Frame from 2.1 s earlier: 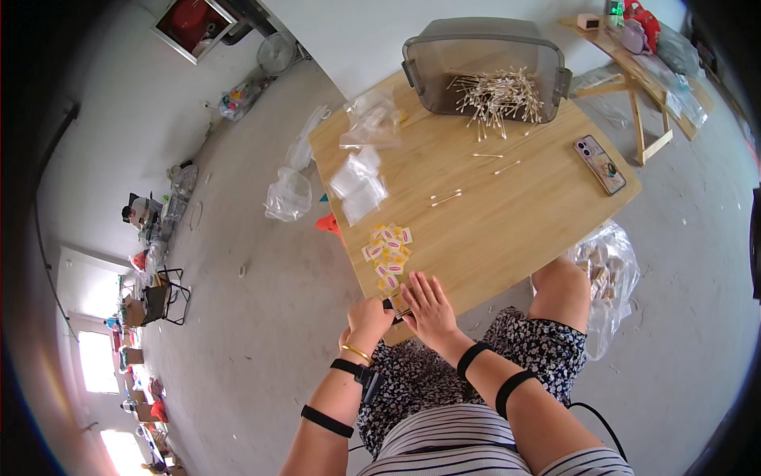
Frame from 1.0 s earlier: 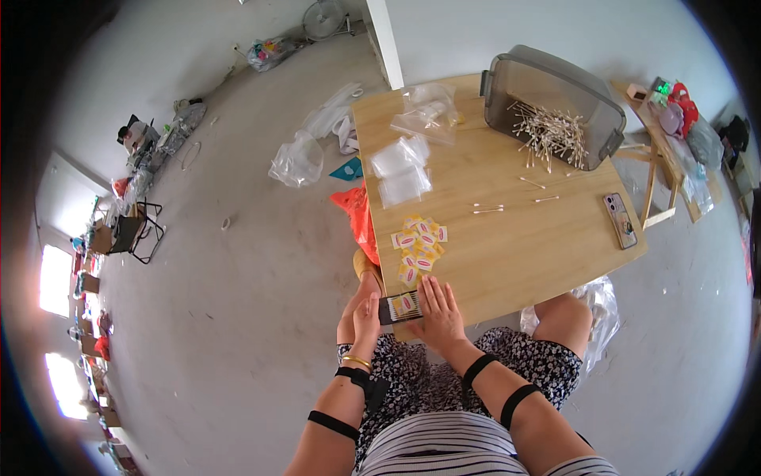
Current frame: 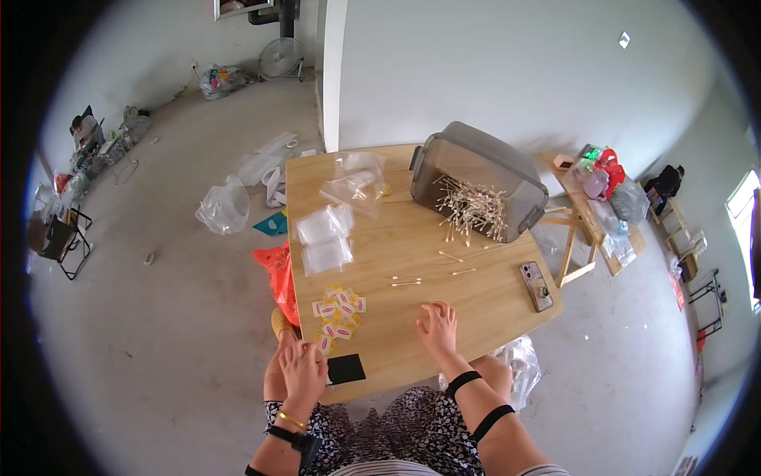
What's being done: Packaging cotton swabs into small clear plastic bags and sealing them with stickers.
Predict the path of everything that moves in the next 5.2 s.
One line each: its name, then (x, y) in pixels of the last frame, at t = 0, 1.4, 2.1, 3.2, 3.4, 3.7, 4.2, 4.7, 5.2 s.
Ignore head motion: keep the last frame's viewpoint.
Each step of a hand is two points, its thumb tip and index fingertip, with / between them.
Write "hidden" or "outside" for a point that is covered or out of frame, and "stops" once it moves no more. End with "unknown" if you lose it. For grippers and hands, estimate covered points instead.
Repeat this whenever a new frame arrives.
bunch of cotton swabs: hidden (470, 228) (422, 291) (418, 313) (412, 314) (411, 317) (411, 324) (419, 318) (408, 325)
left hand: (324, 360)/(316, 349) (424, 320)/(407, 287) (419, 363)/(406, 329) (408, 342)/(402, 311) (405, 338)/(399, 312) (404, 339)/(404, 319) (403, 341)/(407, 325) (408, 333)/(405, 301) (408, 340)/(404, 312)
right hand: (418, 325)/(425, 306) (444, 235)/(472, 225) (429, 298)/(426, 290) (431, 306)/(429, 304) (425, 302)/(415, 295) (412, 301)/(410, 298) (407, 295)/(411, 296) (441, 300)/(440, 293) (439, 307)/(433, 297)

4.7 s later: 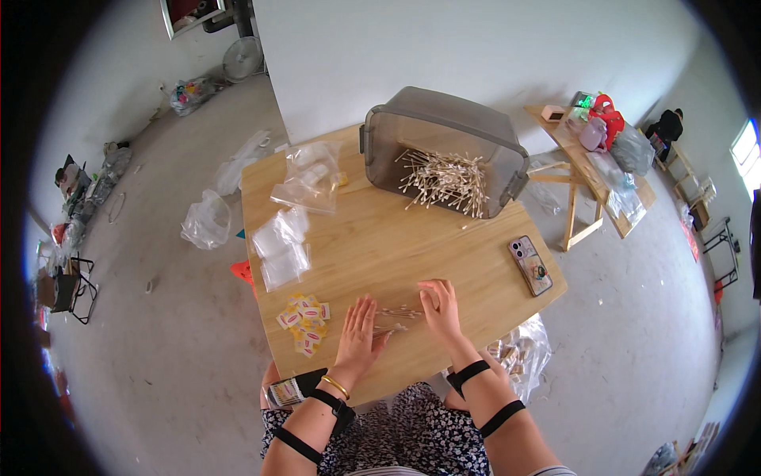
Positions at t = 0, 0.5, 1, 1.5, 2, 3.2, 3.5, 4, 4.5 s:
bunch of cotton swabs: (395, 319) (383, 327) (377, 327) (374, 321) (373, 312) (376, 324) (371, 330) (372, 323) (375, 325)
right hand: (417, 295)/(415, 287) (415, 305)/(407, 294) (414, 308)/(413, 291) (428, 309)/(442, 290) (427, 310)/(440, 290) unknown

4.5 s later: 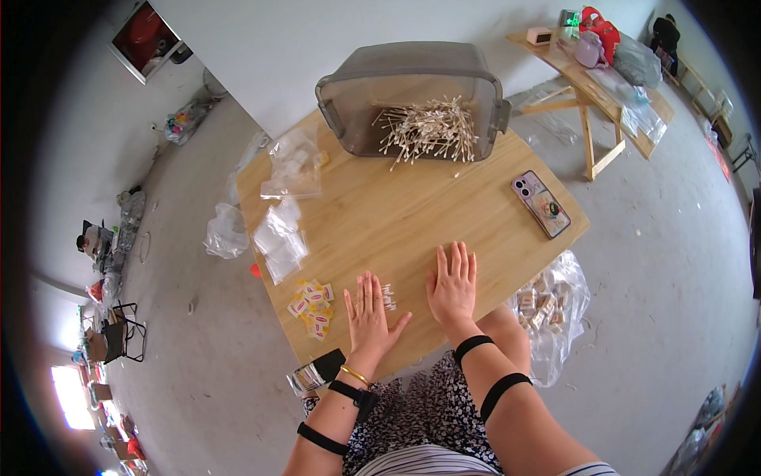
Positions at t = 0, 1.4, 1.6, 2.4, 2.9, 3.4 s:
left hand: (406, 314)/(371, 278) (402, 322)/(374, 291) (400, 323)/(375, 291) (382, 323)/(348, 295) (396, 320)/(366, 290) (325, 339)/(300, 321)

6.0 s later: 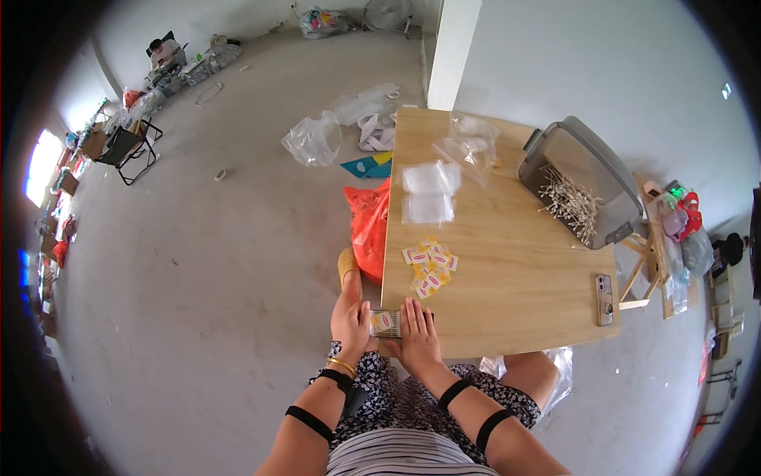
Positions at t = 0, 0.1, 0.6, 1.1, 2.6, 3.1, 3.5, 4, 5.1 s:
bunch of cotton swabs: hidden hidden hidden hidden (507, 281) (504, 285) (499, 297) (490, 298) (475, 303)
left hand: (367, 302)/(364, 304) (367, 301)/(363, 295) (418, 301)/(412, 288) (487, 326)/(493, 294) (484, 326)/(486, 291) (499, 299)/(504, 258) (482, 305)/(492, 289) (470, 305)/(475, 284) (473, 326)/(478, 294)
right hand: (387, 343)/(404, 307) (384, 344)/(405, 306) (447, 317)/(452, 297) (572, 247)/(579, 239) (527, 299)/(535, 279) (510, 295)/(515, 279) (511, 304)/(515, 290) (521, 295)/(521, 289) (517, 304)/(523, 292)

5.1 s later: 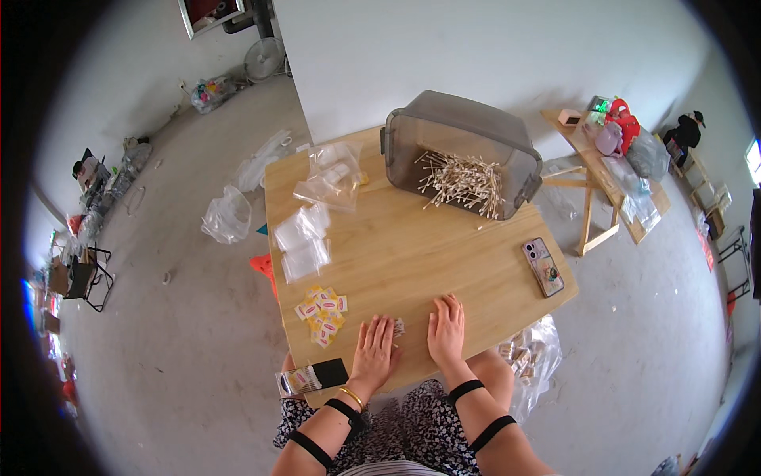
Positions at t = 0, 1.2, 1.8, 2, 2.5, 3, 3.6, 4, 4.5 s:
bunch of cotton swabs: (390, 328) (383, 324) (380, 310) (383, 309) (378, 317) (377, 307) (377, 302) (379, 319) (380, 317)
left hand: (399, 351)/(388, 320) (391, 337)/(381, 311) (396, 317)/(379, 282) (389, 324)/(377, 287) (393, 337)/(376, 303) (397, 325)/(370, 288) (400, 324)/(373, 287) (404, 344)/(379, 308) (400, 337)/(380, 303)

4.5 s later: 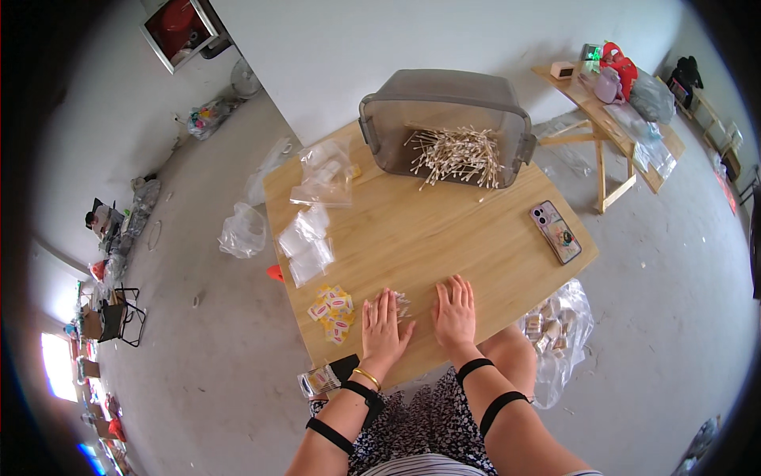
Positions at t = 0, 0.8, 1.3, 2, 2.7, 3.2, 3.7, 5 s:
bunch of cotton swabs: (391, 307) (392, 317) (391, 317) (398, 314) (400, 316) (397, 319) (399, 319) (405, 320)
left hand: (414, 324)/(389, 292) (402, 337)/(368, 304) (408, 332)/(373, 304) (423, 335)/(394, 300) (424, 336)/(397, 302) (400, 349)/(366, 319) (410, 360)/(377, 331) (423, 344)/(397, 317)
right hand: (438, 301)/(442, 283) (432, 306)/(435, 281) (398, 336)/(400, 293) (426, 335)/(440, 296) (425, 335)/(438, 296) (409, 351)/(404, 337) (413, 329)/(412, 321) (418, 318)/(408, 309)

